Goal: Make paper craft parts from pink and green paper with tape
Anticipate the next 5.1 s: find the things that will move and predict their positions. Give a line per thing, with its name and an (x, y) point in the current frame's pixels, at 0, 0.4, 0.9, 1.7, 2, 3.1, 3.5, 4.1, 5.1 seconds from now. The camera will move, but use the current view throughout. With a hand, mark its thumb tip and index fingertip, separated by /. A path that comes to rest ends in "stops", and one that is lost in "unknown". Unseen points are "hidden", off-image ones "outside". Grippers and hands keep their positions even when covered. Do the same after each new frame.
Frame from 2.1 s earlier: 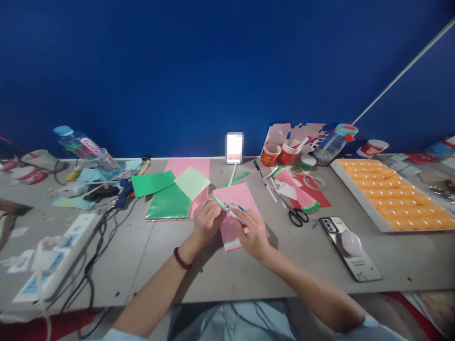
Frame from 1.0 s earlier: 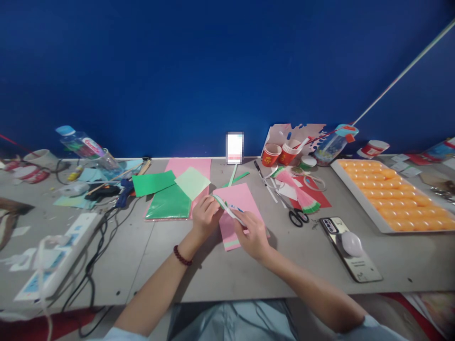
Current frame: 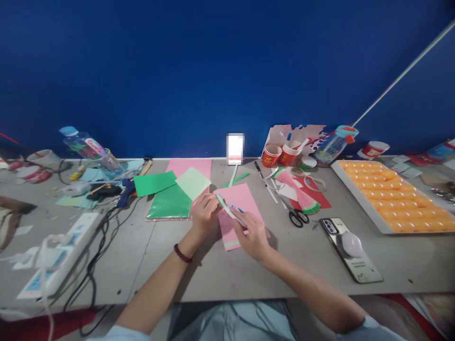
white tape roll: (240, 215) (240, 215) (240, 216) (240, 216) (240, 216) (242, 209) (244, 207) (244, 208) (251, 202)
left hand: (222, 203)/(221, 206) (220, 202)/(222, 202) (219, 201)/(221, 203) (218, 199)/(217, 202) (217, 199)/(217, 202) (224, 202)/(229, 197) stops
right hand: (237, 221)/(229, 210) (236, 221)/(229, 210) (237, 221)/(228, 209) (235, 222)/(228, 211) (236, 223)/(228, 211) (238, 218)/(233, 207) (238, 218)/(233, 206) (238, 215)/(233, 206) (243, 208)/(239, 200)

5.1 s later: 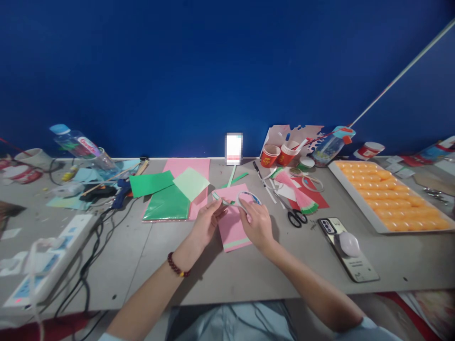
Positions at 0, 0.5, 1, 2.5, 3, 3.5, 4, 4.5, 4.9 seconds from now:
green paper strip: (223, 201) (223, 201) (223, 200) (222, 204) (222, 202) (224, 207) (220, 215) (220, 208) (219, 204)
white tape roll: (250, 203) (250, 202) (247, 204) (244, 210) (242, 209) (251, 199) (258, 193) (253, 195) (249, 198)
left hand: (222, 201)/(224, 199) (223, 201)/(227, 201) (228, 205)/(229, 202) (222, 200)/(224, 201) (223, 201)/(226, 200) (224, 208)/(220, 211) (229, 219)/(223, 224) (231, 212)/(230, 206) (227, 208)/(226, 206)
right hand: (242, 208)/(238, 201) (242, 207)/(239, 198) (242, 208)/(237, 201) (238, 210)/(233, 203) (238, 209)/(233, 203) (245, 206)/(242, 198) (255, 205)/(249, 195) (250, 207)/(245, 197) (246, 209)/(241, 200)

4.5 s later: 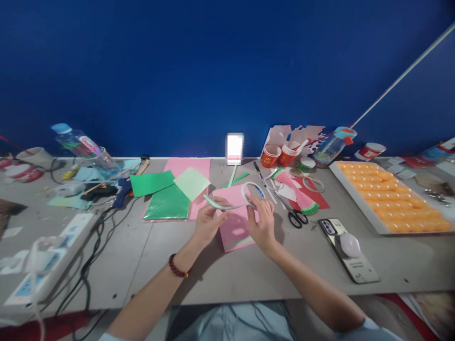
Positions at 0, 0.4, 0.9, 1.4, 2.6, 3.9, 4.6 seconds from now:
green paper strip: (221, 207) (220, 203) (224, 201) (223, 203) (225, 196) (231, 198) (232, 198)
white tape roll: (254, 195) (250, 198) (243, 209) (240, 214) (232, 220) (231, 225) (231, 228)
black-handled scissors: (291, 214) (291, 214) (291, 214) (291, 214) (285, 213) (252, 226) (252, 226)
left hand: (231, 212)/(231, 206) (228, 208)/(227, 206) (228, 206)/(229, 206) (232, 209)/(232, 211) (231, 216)/(239, 215) (231, 208)/(232, 208) (231, 209)/(232, 210)
right hand: (251, 207)/(246, 198) (247, 209)/(241, 200) (241, 213)/(234, 203) (237, 214)/(234, 203) (287, 219)/(287, 218) (262, 234)/(265, 231) (262, 233)/(264, 231)

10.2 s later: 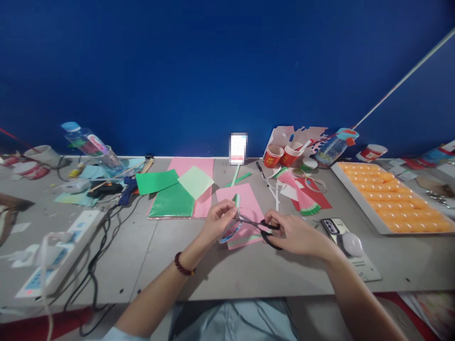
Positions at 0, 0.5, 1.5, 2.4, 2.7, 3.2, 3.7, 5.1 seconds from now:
green paper strip: (237, 200) (234, 199) (231, 199) (221, 194) (218, 193) (232, 201) (239, 202) (250, 211)
white tape roll: (230, 230) (230, 228) (240, 232) (242, 238) (252, 224) (266, 190) stops
black-handled scissors: (259, 225) (273, 233) (288, 220) stops
right hand: (270, 236)/(267, 226) (284, 240)/(281, 234) (242, 227)/(239, 232) (241, 229)/(243, 243) (258, 221)/(262, 235) (260, 186)/(264, 193) (248, 188)/(240, 202) (252, 193)/(250, 196)

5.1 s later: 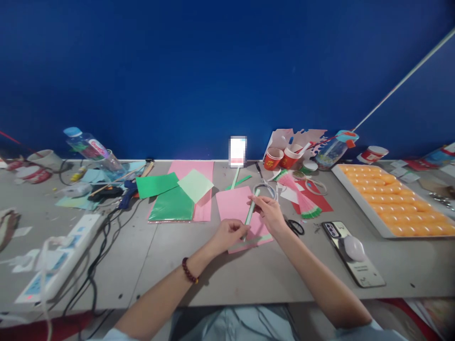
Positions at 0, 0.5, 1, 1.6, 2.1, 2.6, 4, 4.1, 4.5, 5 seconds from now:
green paper strip: (250, 215) (250, 214) (252, 212) (255, 221) (249, 231) (246, 225) (242, 217) (242, 217) stops
left hand: (251, 226)/(245, 239) (251, 228)/(250, 229) (251, 229)/(248, 223) (257, 240)/(256, 240) (246, 229)/(242, 240) (245, 219)/(242, 227) (236, 214)/(236, 217) (236, 214)/(236, 217) stops
right hand: (252, 197)/(249, 199) (256, 194)/(253, 196) (259, 192)/(256, 193) (248, 202)/(247, 199) (240, 210)/(239, 204) (242, 211)/(242, 202) (243, 214)/(237, 213) (243, 214)/(237, 213) (243, 216)/(236, 216) (244, 214)/(240, 216)

